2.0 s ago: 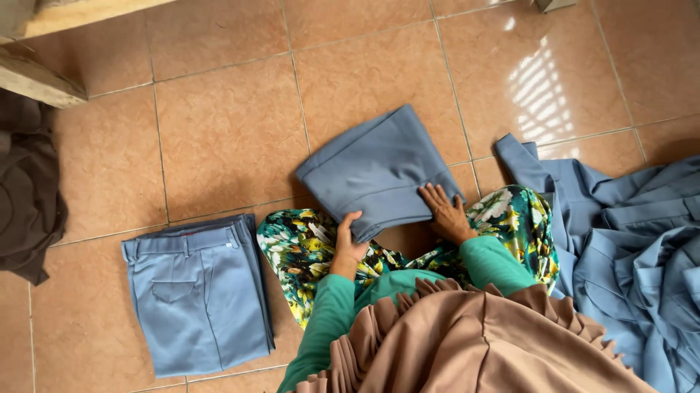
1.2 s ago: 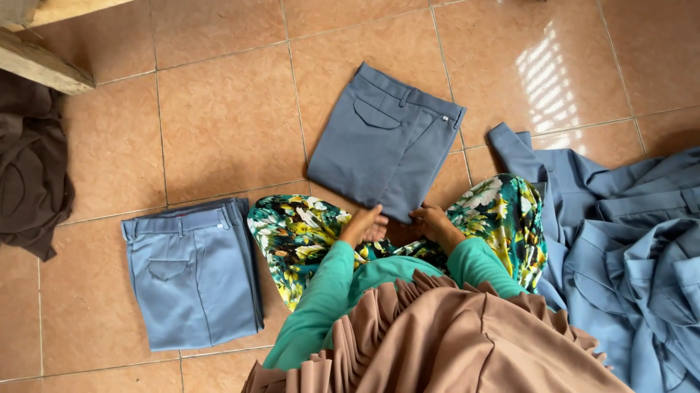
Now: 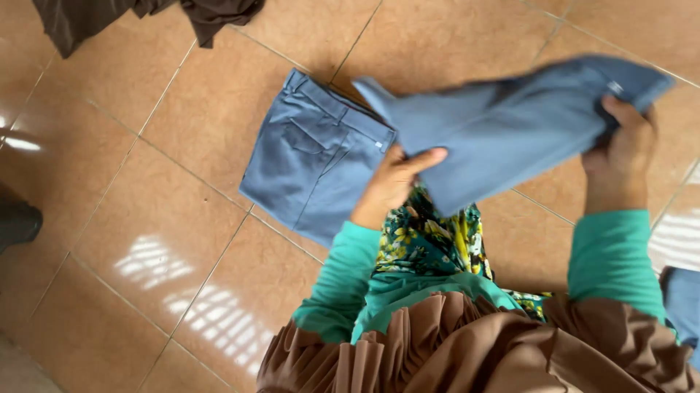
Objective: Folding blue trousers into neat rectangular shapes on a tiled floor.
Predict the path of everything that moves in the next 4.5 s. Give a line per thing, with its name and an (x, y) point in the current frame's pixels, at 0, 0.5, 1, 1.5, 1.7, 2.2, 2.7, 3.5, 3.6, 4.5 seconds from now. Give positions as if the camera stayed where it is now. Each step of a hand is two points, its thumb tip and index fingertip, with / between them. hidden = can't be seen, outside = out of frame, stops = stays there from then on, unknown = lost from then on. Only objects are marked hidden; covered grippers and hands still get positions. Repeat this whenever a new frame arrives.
blue trousers: (509, 129) (319, 159) (321, 161) (323, 146) stops
left hand: (444, 156)/(443, 132) (310, 224)/(304, 220) (297, 227)/(267, 221) (368, 154)/(354, 131) (368, 158)/(356, 134) (413, 136)/(404, 110) (478, 142)/(472, 115) (617, 251)/(626, 225) (648, 293)/(668, 270) outside
right hand: (603, 102)/(617, 83) (372, 144)/(392, 124) (382, 144)/(403, 119) (373, 157)/(364, 124) (372, 161)/(365, 128) (416, 143)/(425, 110) (475, 155)/(493, 124) (622, 254)/(660, 248) (651, 290)/(695, 293) outside

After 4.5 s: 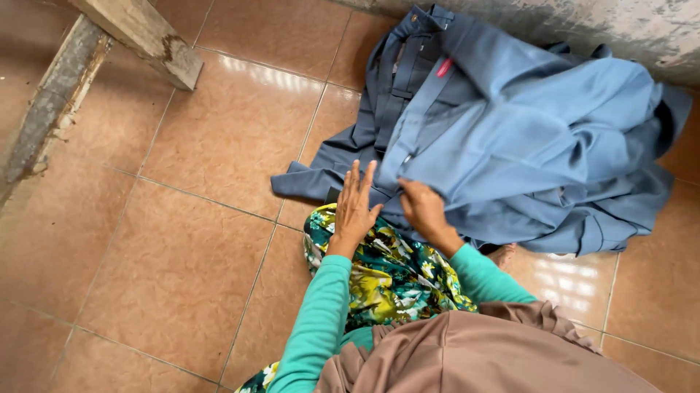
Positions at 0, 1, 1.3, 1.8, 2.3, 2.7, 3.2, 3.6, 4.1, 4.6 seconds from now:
blue trousers: (514, 136) (483, 116) (489, 121) (465, 159) (431, 148) (311, 139) (261, 229) (231, 267) (183, 343) (201, 333)
left hand: (382, 207)/(372, 162) (363, 198)/(352, 175) (366, 196)/(364, 176) (345, 179)/(336, 152) (313, 138)/(318, 124) (156, 171)/(163, 157) (196, 376)/(195, 379) outside (183, 391)/(236, 366) outside
right hand: (400, 195)/(396, 182) (410, 118)/(396, 116) (421, 118)/(407, 112) (384, 182)/(390, 176) (441, 157)/(443, 151) (375, 90)/(374, 85) (298, 247)/(292, 246) (281, 294)/(273, 291) (224, 352)/(226, 353) (281, 312)/(258, 310)

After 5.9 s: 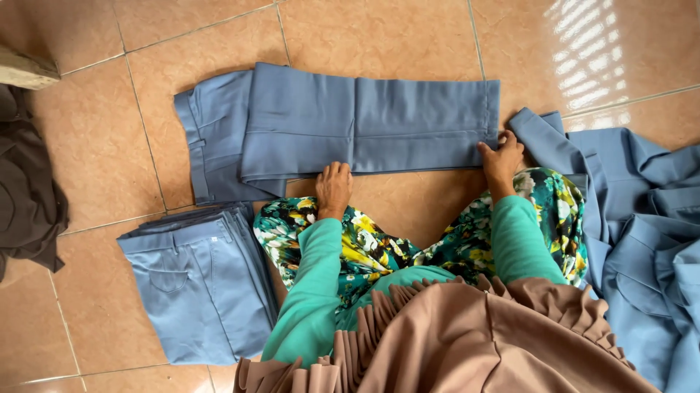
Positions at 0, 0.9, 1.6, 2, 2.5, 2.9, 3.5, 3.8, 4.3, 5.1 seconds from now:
blue trousers: (345, 126) (437, 125) (363, 128) (361, 127) (434, 121) (419, 122) (413, 124) (350, 157) (383, 127) (390, 166)
left hand: (350, 175)/(346, 175) (476, 192)/(476, 175) (374, 156)/(356, 149) (364, 165)/(356, 148) (398, 143)/(405, 139) (373, 157)/(368, 162) (391, 179)/(374, 179) (329, 183)/(335, 178) (388, 175)/(396, 198) (347, 200)/(344, 184)
right hand: (479, 145)/(502, 135) (644, 73)/(672, 19) (471, 132)/(482, 112) (482, 138)/(486, 126) (495, 97)/(493, 75) (421, 174)/(430, 140) (426, 205)/(434, 153) (411, 207)/(391, 181) (413, 183)/(419, 177) (438, 134)/(439, 127)

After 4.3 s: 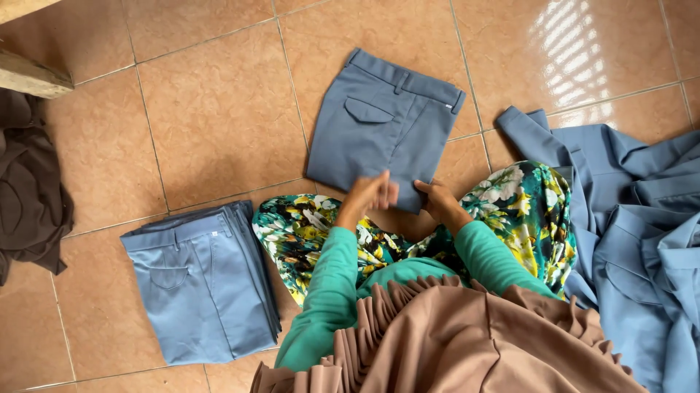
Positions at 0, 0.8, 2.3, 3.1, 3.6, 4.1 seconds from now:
blue trousers: (383, 129) (389, 161) (203, 274) stops
left hand: (388, 168)/(396, 192) (350, 189)/(346, 176) (208, 277)/(172, 280) (261, 191)/(232, 180) (353, 162)/(333, 143) (500, 145)/(494, 116)
right hand: (412, 180)/(418, 176) (435, 129)/(436, 123) (218, 242)/(190, 229) (280, 183)/(261, 160) (367, 158)/(369, 131) (498, 142)/(519, 118)

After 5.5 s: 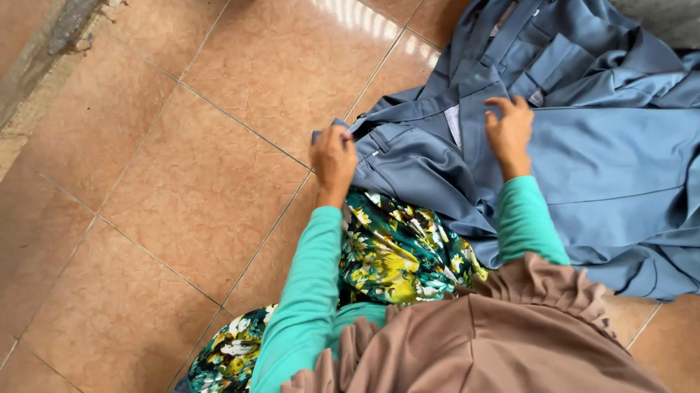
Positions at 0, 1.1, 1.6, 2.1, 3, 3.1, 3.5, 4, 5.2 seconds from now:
blue trousers: (558, 175) (438, 186) (340, 202) (258, 224) (202, 267) (182, 283) (156, 305) (164, 301) (171, 298)
left hand: (348, 141)/(347, 140) (290, 198)/(282, 204) (228, 208)/(200, 211) (173, 329)/(155, 345) (166, 333)/(191, 332) (145, 366)/(171, 363) (254, 285)/(237, 270) (277, 279)/(267, 259) (282, 284)/(266, 260)
right hand: (489, 114)/(488, 104) (324, 224)/(326, 219) (306, 220)/(311, 221) (281, 266)/(284, 264) (288, 255)/(291, 255) (286, 259)/(287, 258) (288, 253)/(289, 253) (304, 208)/(314, 171) (311, 185)/(340, 169)

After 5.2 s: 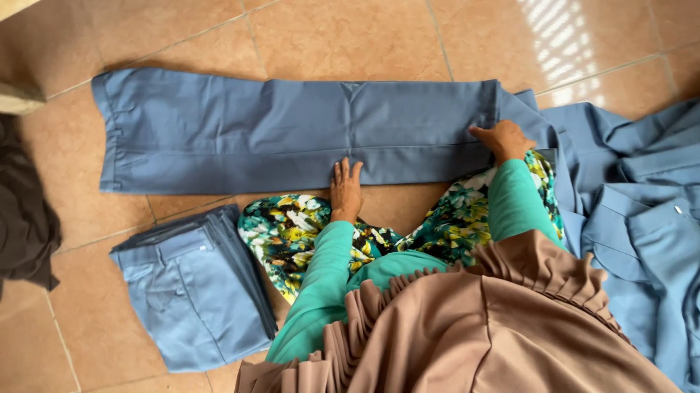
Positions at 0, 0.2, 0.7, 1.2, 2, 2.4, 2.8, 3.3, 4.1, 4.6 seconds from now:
blue trousers: (301, 133) (302, 132) (376, 129) (329, 133) (400, 111) (379, 116) (375, 120) (375, 124) (369, 117) (367, 125)
left hand: (355, 193)/(358, 164) (356, 193)/(359, 163) (443, 189)/(436, 166) (340, 150)/(332, 155) (418, 165)/(412, 141) (318, 144)/(336, 147) (321, 172)/(312, 163) (350, 174)/(332, 174) (373, 137)/(386, 160) (370, 173)/(359, 174)
right hand: (468, 129)/(496, 135) (472, 133)/(489, 124) (557, 79)/(569, 48) (406, 131)/(422, 106) (485, 84)/(494, 57) (366, 138)/(363, 107) (409, 179)/(415, 146) (416, 190)/(417, 144) (398, 177)/(402, 175) (400, 170)/(400, 173)

